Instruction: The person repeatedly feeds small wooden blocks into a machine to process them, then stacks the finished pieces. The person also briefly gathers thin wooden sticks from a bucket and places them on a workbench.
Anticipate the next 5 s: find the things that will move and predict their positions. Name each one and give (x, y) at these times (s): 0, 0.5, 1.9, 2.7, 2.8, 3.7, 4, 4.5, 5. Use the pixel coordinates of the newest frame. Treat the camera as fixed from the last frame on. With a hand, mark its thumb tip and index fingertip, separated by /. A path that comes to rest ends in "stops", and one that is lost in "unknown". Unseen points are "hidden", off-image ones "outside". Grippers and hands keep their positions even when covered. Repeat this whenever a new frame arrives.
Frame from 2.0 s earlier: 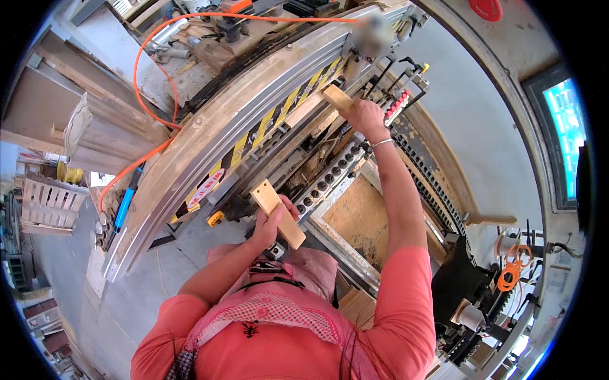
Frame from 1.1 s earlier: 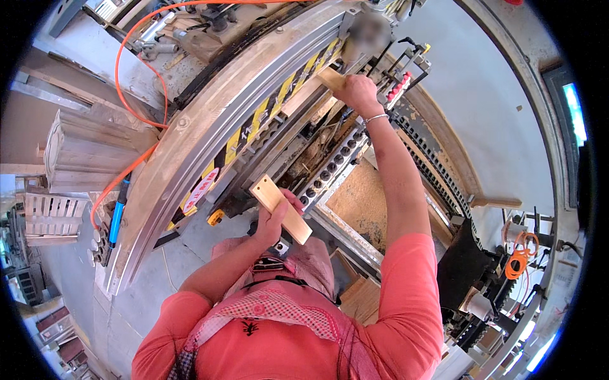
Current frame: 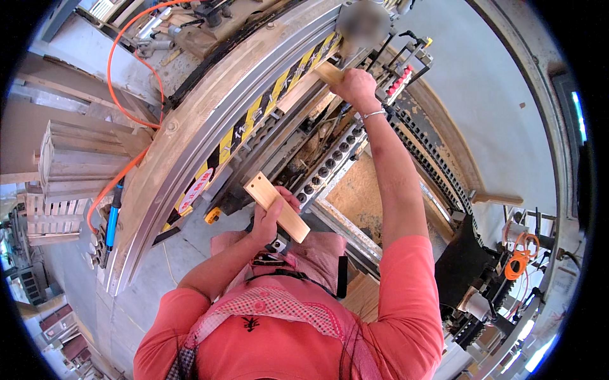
left hand: (281, 199)/(289, 197) (280, 198)/(288, 194) (281, 202)/(287, 196) (292, 199)/(297, 197) (294, 199)/(298, 198) (287, 200)/(294, 200) stops

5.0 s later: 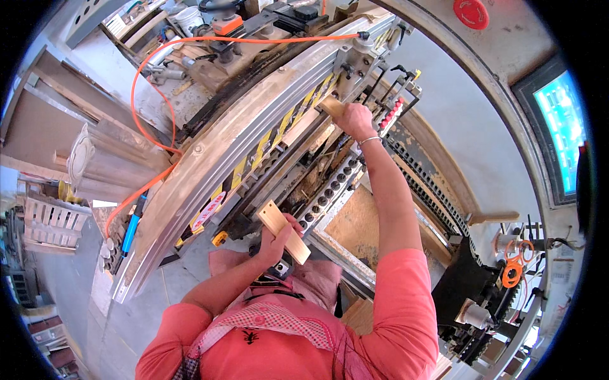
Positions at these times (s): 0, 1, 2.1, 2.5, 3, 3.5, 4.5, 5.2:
small wooden block: (284, 233) (281, 233) (186, 284) (121, 292) (132, 272) (124, 272) hidden hidden
small wooden block: (335, 108) (335, 109) (335, 118) (347, 124) stops
left hand: (289, 225)/(294, 223) (287, 227)/(292, 223) (184, 285)/(182, 277) (116, 293)/(118, 291) (128, 275)/(130, 273) (123, 272)/(126, 272) (172, 278)/(172, 281) (187, 274)/(186, 272)
right hand: (335, 119)/(347, 116) (335, 117)/(346, 115) (347, 114)/(357, 100) (373, 196)/(384, 193) (350, 292)/(359, 292) (317, 355)/(327, 351) outside outside

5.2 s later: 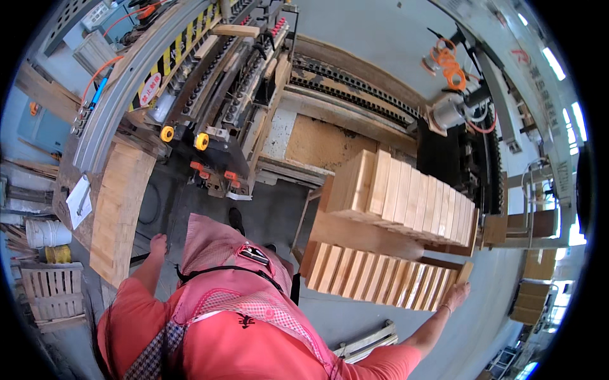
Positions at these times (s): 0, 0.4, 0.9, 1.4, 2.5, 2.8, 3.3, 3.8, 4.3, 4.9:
small wooden block: (235, 30) (235, 30) (235, 30) (235, 30) (216, 102) stops
small wooden block: (462, 279) (355, 100) (237, 34) (238, 34) (237, 38) (236, 37) stops
left hand: (165, 235)/(164, 234) (195, 152)/(200, 149) (212, 128)/(215, 123) (223, 106)/(225, 100) (221, 101)/(225, 102) (217, 100)/(221, 101) stops
right hand: (459, 284)/(464, 283) (362, 116)/(367, 105) (250, 36)/(253, 31) (249, 40)/(252, 33) (245, 45)/(249, 37) (239, 43)/(248, 36) (236, 43)/(246, 37) (239, 42)/(245, 34) (234, 42)/(243, 37) (233, 42)/(241, 35)

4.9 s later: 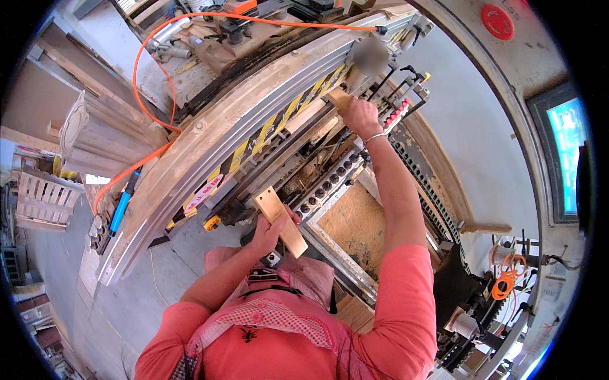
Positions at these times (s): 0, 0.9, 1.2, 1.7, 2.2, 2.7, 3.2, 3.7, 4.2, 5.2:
small wooden block: (281, 221) (282, 223) (276, 222) (266, 219) (270, 218) (275, 221) (276, 222) (277, 221) (276, 220) (280, 216)

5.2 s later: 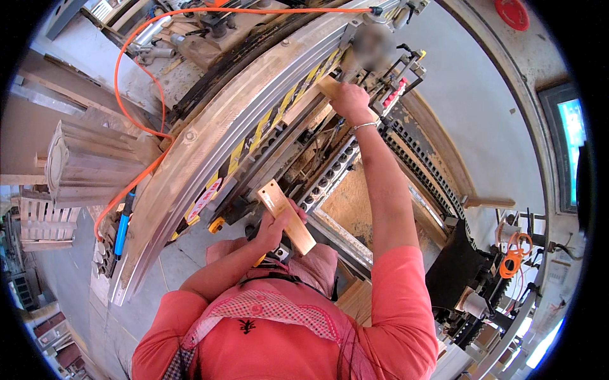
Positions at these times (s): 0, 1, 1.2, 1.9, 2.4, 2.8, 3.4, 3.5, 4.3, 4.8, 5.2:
small wooden block: (286, 217) (287, 218) (288, 218) (236, 252) (118, 288) (125, 258) (126, 265) (121, 263) hidden hidden hidden
small wooden block: (332, 89) (330, 89) (333, 89) (336, 89) (351, 112) stops
left hand: (288, 210)/(295, 209) (289, 211)/(294, 209) (291, 213)/(296, 211) (228, 248)/(233, 238) (113, 285)/(115, 283) (121, 259)/(122, 258) (124, 253)/(126, 252) (117, 251)/(118, 250) (211, 274)/(212, 263) (232, 258)/(236, 246) (230, 245)/(234, 232)
right hand: (334, 101)/(343, 94) (337, 100)/(341, 95) (336, 100)/(341, 96) (340, 97)/(345, 82) (361, 166)/(374, 157) (355, 255)/(361, 251) (314, 322)/(324, 318) (304, 327)/(313, 323) (310, 339)/(319, 341) (307, 337)/(313, 338) (308, 336)/(312, 337)

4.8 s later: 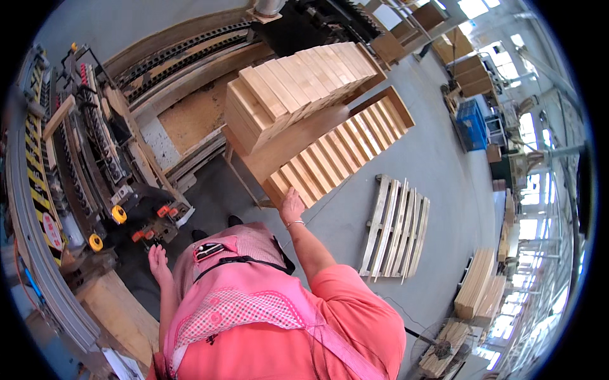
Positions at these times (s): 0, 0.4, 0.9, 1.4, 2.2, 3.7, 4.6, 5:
small wooden block: (59, 116) (59, 116) (59, 116) (59, 116) (59, 116) (92, 170) stops
small wooden block: (284, 188) (283, 190) (223, 169) (96, 101) (60, 124) (62, 118) (61, 124) (60, 125)
left hand: (160, 251)/(154, 245) (148, 249)/(142, 242) (139, 237)/(137, 228) (110, 187)/(112, 182) (109, 174)/(106, 169) (90, 168)/(85, 165) stops
right hand: (288, 198)/(291, 192) (287, 197)/(290, 193) (230, 181)/(231, 160) (109, 103)/(104, 89) (65, 122)/(65, 113) (71, 116)/(69, 108) (67, 125)/(69, 113) (65, 126)/(68, 114)

